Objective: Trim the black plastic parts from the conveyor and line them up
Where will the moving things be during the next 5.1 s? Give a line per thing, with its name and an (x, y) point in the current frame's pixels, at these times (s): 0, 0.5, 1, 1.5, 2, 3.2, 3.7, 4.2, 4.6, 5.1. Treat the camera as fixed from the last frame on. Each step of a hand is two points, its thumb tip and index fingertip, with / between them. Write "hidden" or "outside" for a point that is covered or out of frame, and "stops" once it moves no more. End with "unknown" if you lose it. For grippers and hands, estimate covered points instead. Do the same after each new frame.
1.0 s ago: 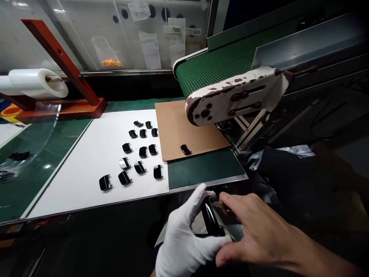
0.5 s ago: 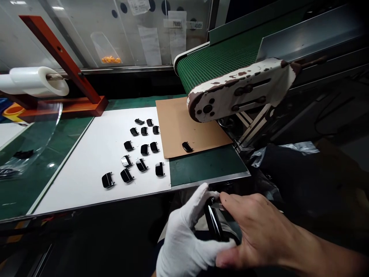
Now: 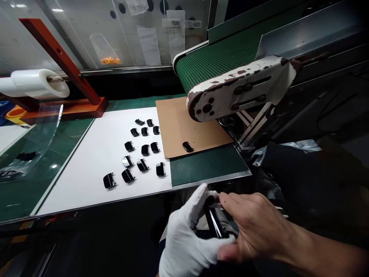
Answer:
glossy black plastic part: (214, 221) (213, 220) (211, 217) (207, 210) (183, 211) (109, 162) stops
glossy black plastic part: (188, 147) (188, 147) (188, 147) (188, 147) (188, 147) (188, 147) (188, 147) (201, 167) (223, 204) (222, 209)
white-handled trimming knife: (279, 209) (276, 208) (274, 208) (249, 209) (228, 211) hidden hidden (246, 195) (231, 192) (229, 196)
left hand: (237, 237)/(218, 194) (231, 239)/(207, 187) (230, 235)/(209, 188) (226, 227)/(201, 183) (194, 224)/(177, 184) (82, 154)/(112, 158) (195, 151)/(187, 133) (211, 178)/(193, 145) (243, 232)/(208, 170) (245, 246)/(211, 175)
right hand: (221, 259)/(224, 214) (218, 256)/(224, 216) (217, 249)/(223, 216) (211, 245)/(221, 217) (211, 231)/(210, 197) unknown

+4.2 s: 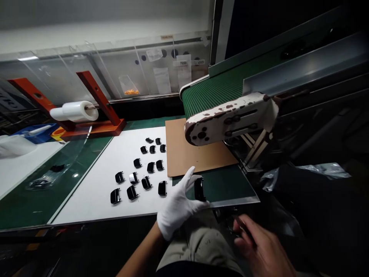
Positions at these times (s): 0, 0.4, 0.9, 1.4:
glossy black plastic part: (199, 189) (211, 236) (207, 243) (205, 235)
white-handled trimming knife: (242, 226) (223, 221) (220, 225) (216, 226)
left hand: (209, 203)/(193, 166) (228, 270)/(199, 195) outside/(201, 201) (223, 265)/(198, 200)
right hand: (226, 251)/(230, 231) (206, 268)/(228, 235) (207, 274)/(229, 238) (204, 266)/(225, 235)

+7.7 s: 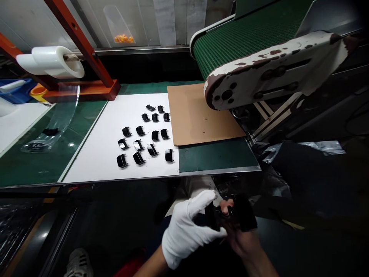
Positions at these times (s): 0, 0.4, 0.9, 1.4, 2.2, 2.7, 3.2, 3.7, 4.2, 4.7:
glossy black plastic part: (208, 218) (206, 222) (195, 149) (194, 139) stops
glossy black plastic part: (245, 213) (217, 216) (245, 201) (233, 196) (219, 207) (214, 219) (220, 201) (225, 203) (224, 209) (227, 213)
black plastic runner: (225, 211) (241, 208) (261, 205) (248, 198) (230, 205) (225, 212) hidden hidden hidden hidden
white-handled trimming knife: (240, 216) (235, 222) (273, 212) (263, 204) (259, 208) (243, 209) (244, 204) (246, 198) hidden hidden
left hand: (227, 237)/(218, 198) (219, 229)/(220, 220) (200, 154)/(199, 143) (223, 186)/(212, 148) (222, 218)/(226, 186) (222, 233)/(223, 204) (223, 213)/(225, 186) (245, 226)/(225, 178) (246, 232)/(222, 178) (249, 237)/(231, 181)
right hand: (224, 214)/(222, 215) (218, 214)/(221, 223) (256, 205)/(254, 204) (248, 196)/(242, 199) (235, 200)/(228, 203) (224, 205)/(221, 214) unknown

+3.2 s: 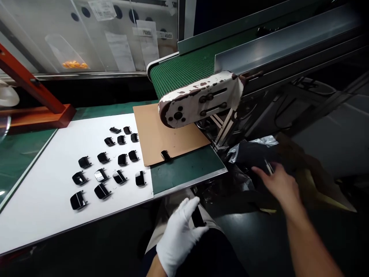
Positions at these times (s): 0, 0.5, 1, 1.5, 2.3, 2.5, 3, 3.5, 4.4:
glossy black plastic part: (197, 217) (194, 221) (191, 228) (194, 232) (194, 227) (194, 227) (193, 227) (186, 219) (176, 220)
white-handled trimming knife: (213, 215) (209, 209) hidden hidden (253, 218) (252, 217) (251, 217) (232, 221) (205, 228)
left hand: (202, 229)/(199, 200) (212, 239)/(192, 194) (210, 247)/(188, 196) (214, 251)/(195, 197) (212, 246)/(193, 196) (212, 246)/(193, 197) (211, 242)/(191, 197) (202, 242)/(178, 192) (190, 231)/(173, 191)

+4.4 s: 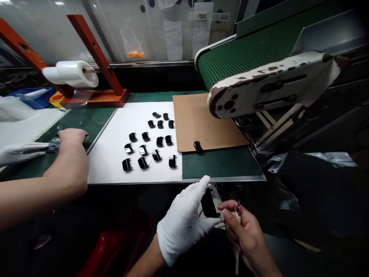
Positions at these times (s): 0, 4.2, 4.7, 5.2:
glossy black plastic part: (198, 146) (198, 146) (199, 146) (210, 163)
glossy black plastic part: (209, 203) hidden (155, 132) (155, 132)

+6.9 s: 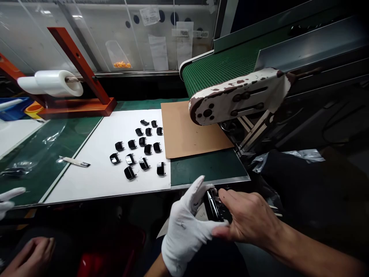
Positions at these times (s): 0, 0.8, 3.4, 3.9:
white-handled trimming knife: (219, 200) hidden hidden outside
black plastic parts joined by a runner: hidden hidden outside (265, 250)
left hand: (227, 227)/(202, 177) (220, 223)/(193, 173) outside (236, 226)/(254, 229)

